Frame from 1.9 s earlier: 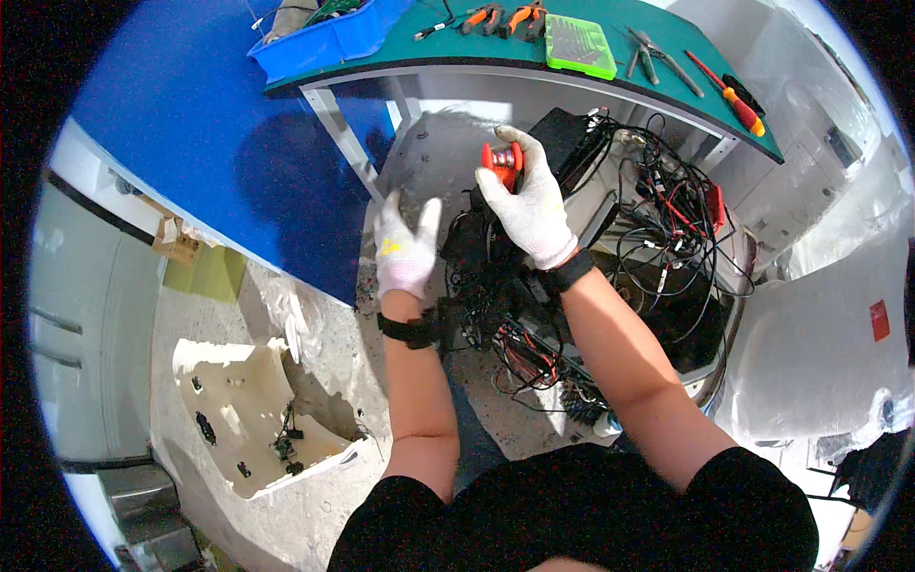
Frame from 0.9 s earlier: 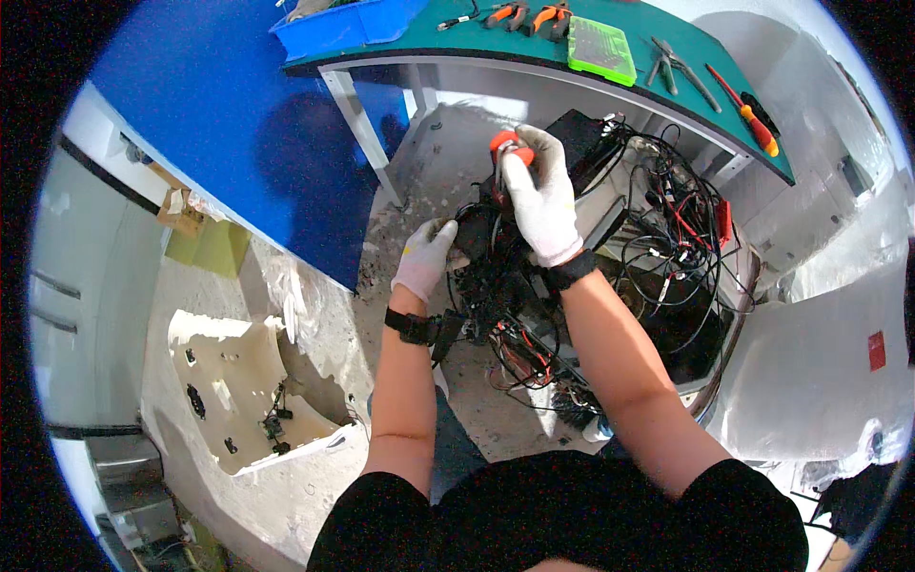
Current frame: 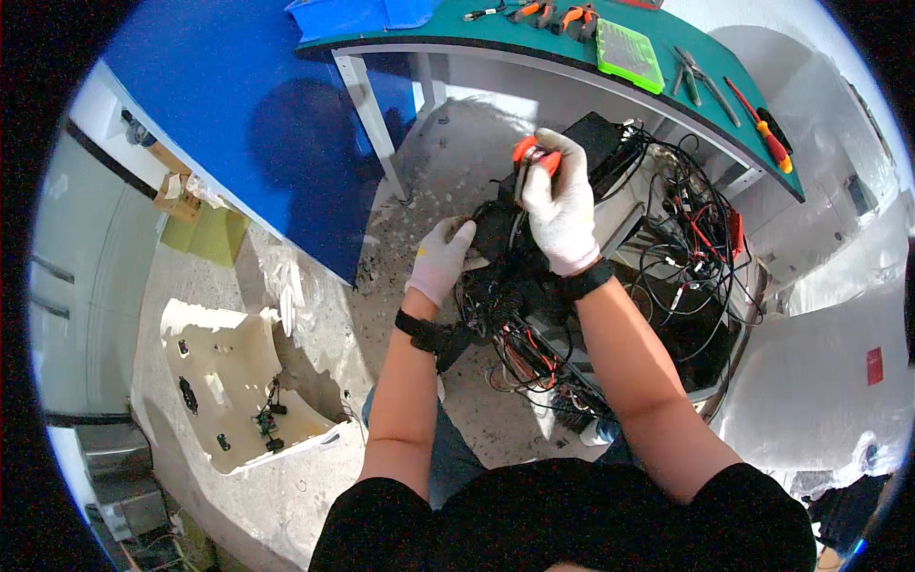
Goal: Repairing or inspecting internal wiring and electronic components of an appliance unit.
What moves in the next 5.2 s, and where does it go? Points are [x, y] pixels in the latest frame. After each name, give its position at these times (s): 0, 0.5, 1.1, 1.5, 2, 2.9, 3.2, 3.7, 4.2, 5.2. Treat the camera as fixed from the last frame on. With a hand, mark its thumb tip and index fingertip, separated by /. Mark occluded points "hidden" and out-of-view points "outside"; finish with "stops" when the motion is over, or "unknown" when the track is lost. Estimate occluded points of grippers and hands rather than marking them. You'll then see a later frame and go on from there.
red and black folding hex key set: [533, 162] [536, 168] [541, 172] [550, 183] [561, 181] [623, 264] [708, 389] [712, 403] [720, 409] [730, 425]
small black electronic module: [492, 230] [490, 229] [491, 228] [490, 227] [484, 232] [388, 179] [315, 62] outside stops
left hand: [473, 224]/[466, 220] [472, 222]/[468, 219] [469, 221]/[467, 221] [470, 218]/[464, 217] [462, 221]/[459, 219] [352, 164]/[376, 173] [285, 55]/[301, 67] outside [395, 24]/[381, 22] [487, 232]/[489, 218]
right hand: [525, 168]/[540, 138] [567, 152]/[548, 127] [567, 147]/[532, 146] [577, 151]/[536, 157] [598, 145]/[550, 149] [659, 205]/[603, 240] [724, 344]/[682, 363] [734, 377]/[707, 417] [745, 377]/[709, 380] [761, 396]/[732, 394]

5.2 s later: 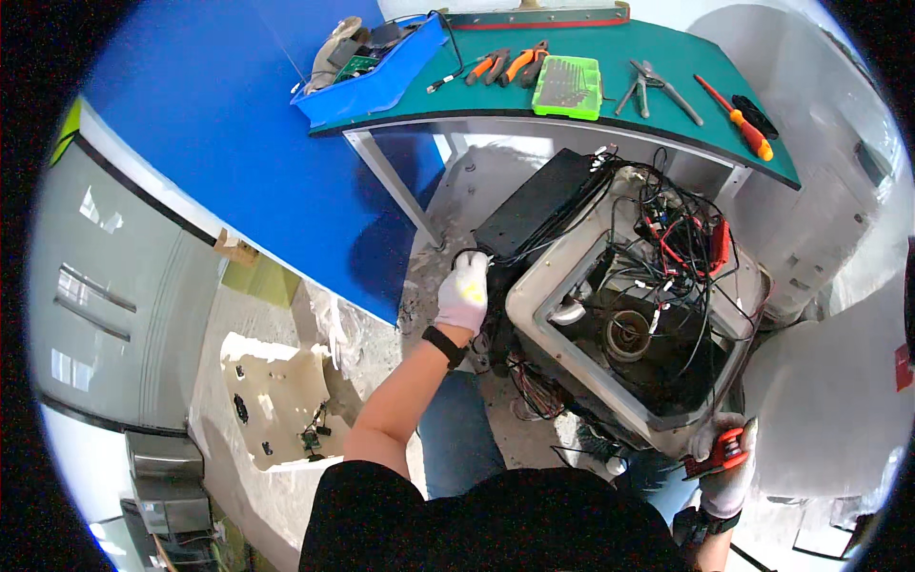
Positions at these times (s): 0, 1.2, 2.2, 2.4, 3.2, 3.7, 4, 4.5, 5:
red and black folding hex key set: [719, 453] [707, 442] [706, 442] [727, 432] [740, 420] [623, 364] [676, 360] [635, 313] [648, 322]
left hand: [479, 273]/[480, 262] [273, 176]/[282, 169] [364, 103]/[364, 96] [468, 224]/[473, 210] [618, 439]/[627, 423] [612, 355]/[614, 347] [610, 314]/[588, 273] [618, 375]/[610, 364] [638, 367]/[632, 353]
right hand: [756, 420]/[722, 419] [746, 405]/[707, 407] [746, 411]/[699, 411] [780, 406]/[724, 399] [769, 491]/[763, 413] [618, 399]/[652, 346] [664, 384]/[693, 342] [633, 338]/[644, 298] [644, 348]/[654, 340]

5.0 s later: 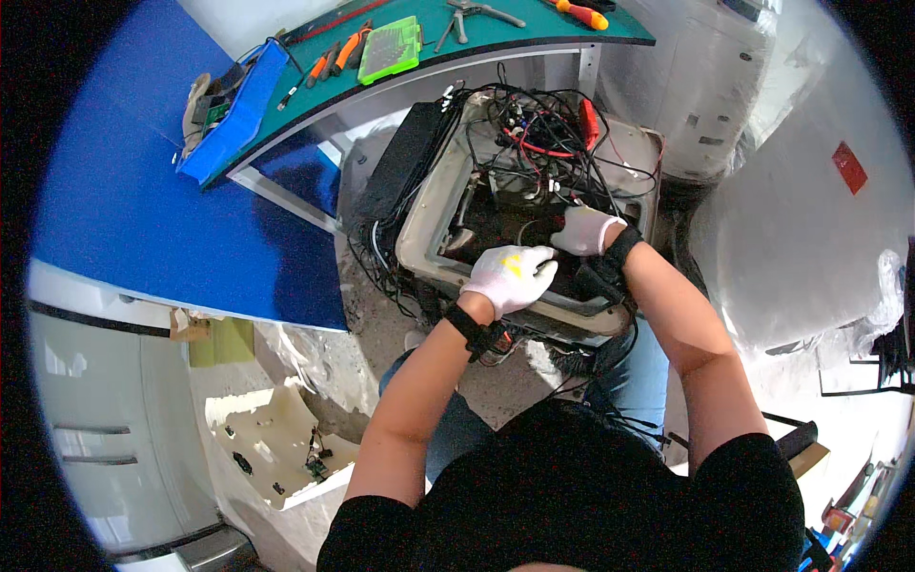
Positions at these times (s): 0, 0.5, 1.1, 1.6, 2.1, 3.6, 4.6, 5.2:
red and black folding hex key set: [555, 225] [528, 200] [535, 203] [541, 203] [549, 204] [537, 213] [544, 217] [653, 279]
left hand: [552, 266]/[545, 257] [542, 251]/[537, 242] [510, 186]/[513, 192] [521, 201]/[515, 196] [524, 205]/[519, 198] [489, 236]/[497, 210] [493, 185]/[496, 177] [452, 346]/[462, 330]
right hand: [560, 249]/[570, 239] [521, 216]/[544, 208] [533, 222]/[539, 201] [540, 224]/[547, 199] [553, 228]/[562, 208] [551, 229]/[551, 231] [554, 240]/[568, 222] [644, 301]/[634, 289]

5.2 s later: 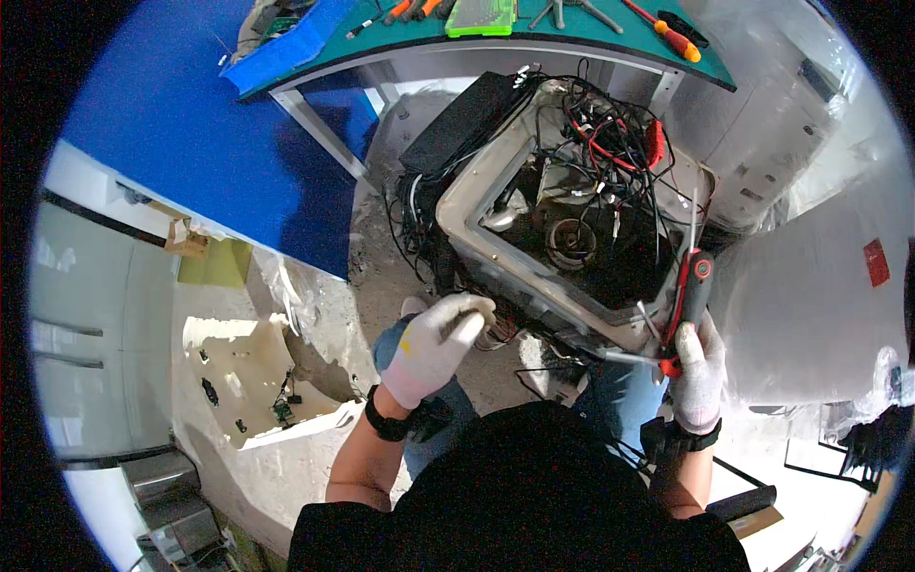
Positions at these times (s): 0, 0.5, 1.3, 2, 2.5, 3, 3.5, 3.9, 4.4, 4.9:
red and black folding hex key set: [688, 307] [784, 382] [641, 385] [623, 406] [585, 435] [562, 410] [552, 409] [555, 432] [563, 435] [549, 410]
left hand: [475, 322]/[488, 308] [489, 379]/[499, 360] [599, 459]/[585, 362] [613, 443]/[605, 350] [566, 429]/[610, 379] [547, 405]/[569, 341] [541, 385]/[564, 346] [549, 418]/[573, 391] [559, 434]/[579, 389] [540, 396]/[558, 364]
right hand: [676, 325]/[667, 312] [800, 403]/[770, 372] [673, 399]/[603, 354] [648, 422]/[588, 381] [673, 389]/[672, 361] [580, 440]/[592, 424] [575, 439]/[577, 421] [640, 354]/[634, 335] [642, 350]/[641, 333] [611, 396]/[633, 379]

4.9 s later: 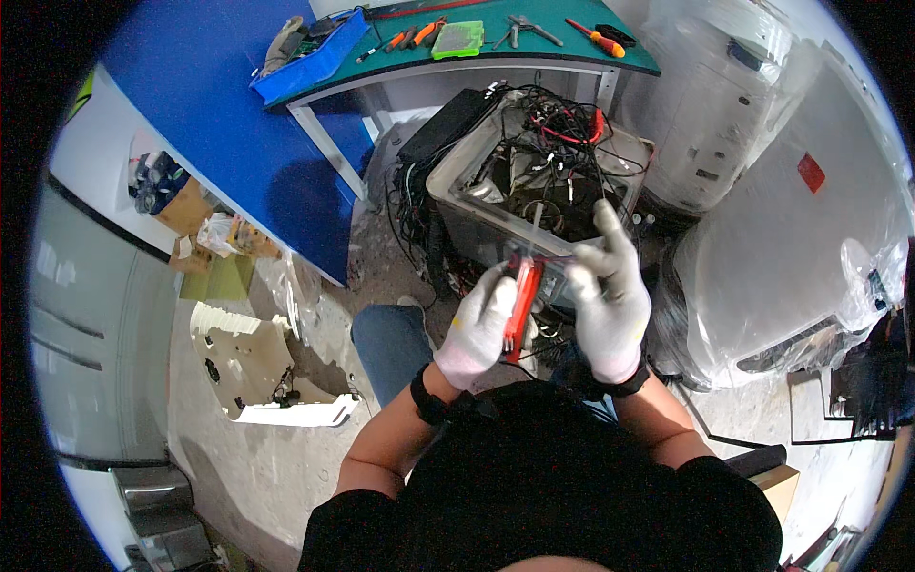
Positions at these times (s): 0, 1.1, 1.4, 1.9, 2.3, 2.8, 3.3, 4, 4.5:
red and black folding hex key set: [520, 305] [544, 185] [546, 185] [557, 186] [556, 184] [560, 184] [562, 184] stops
left hand: [509, 281]/[525, 271] [528, 165]/[538, 173] [534, 184]/[533, 186] [536, 201]/[532, 194] [536, 209]/[534, 191] [538, 199]/[535, 190] [539, 202]/[538, 191] [544, 196]/[540, 188] [543, 205]/[540, 185]
right hand: [566, 271]/[579, 251] [543, 204]/[557, 173] [541, 198]/[550, 185] [557, 204]/[574, 194] [561, 204]/[580, 191] [565, 204]/[583, 190] [565, 204]/[585, 192] [575, 205]/[597, 197] [579, 188]/[583, 210]

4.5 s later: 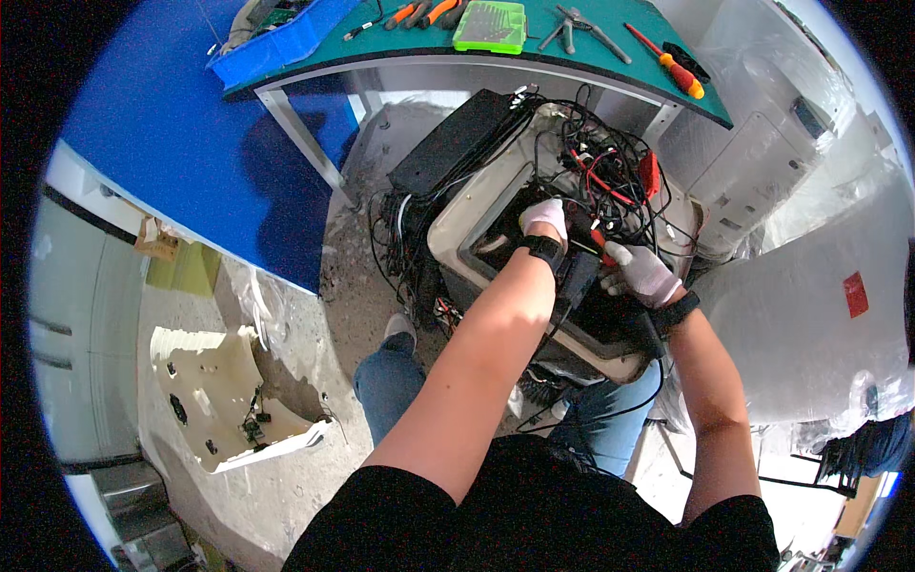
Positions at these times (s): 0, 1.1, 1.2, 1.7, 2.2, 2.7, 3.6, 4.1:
right hand: [609, 245]/[607, 267] [595, 237]/[602, 270] [594, 235]/[601, 269] [586, 237]/[601, 259] [594, 224]/[606, 253] [589, 229]/[593, 262] [585, 252]/[613, 245] [587, 254]/[613, 248]

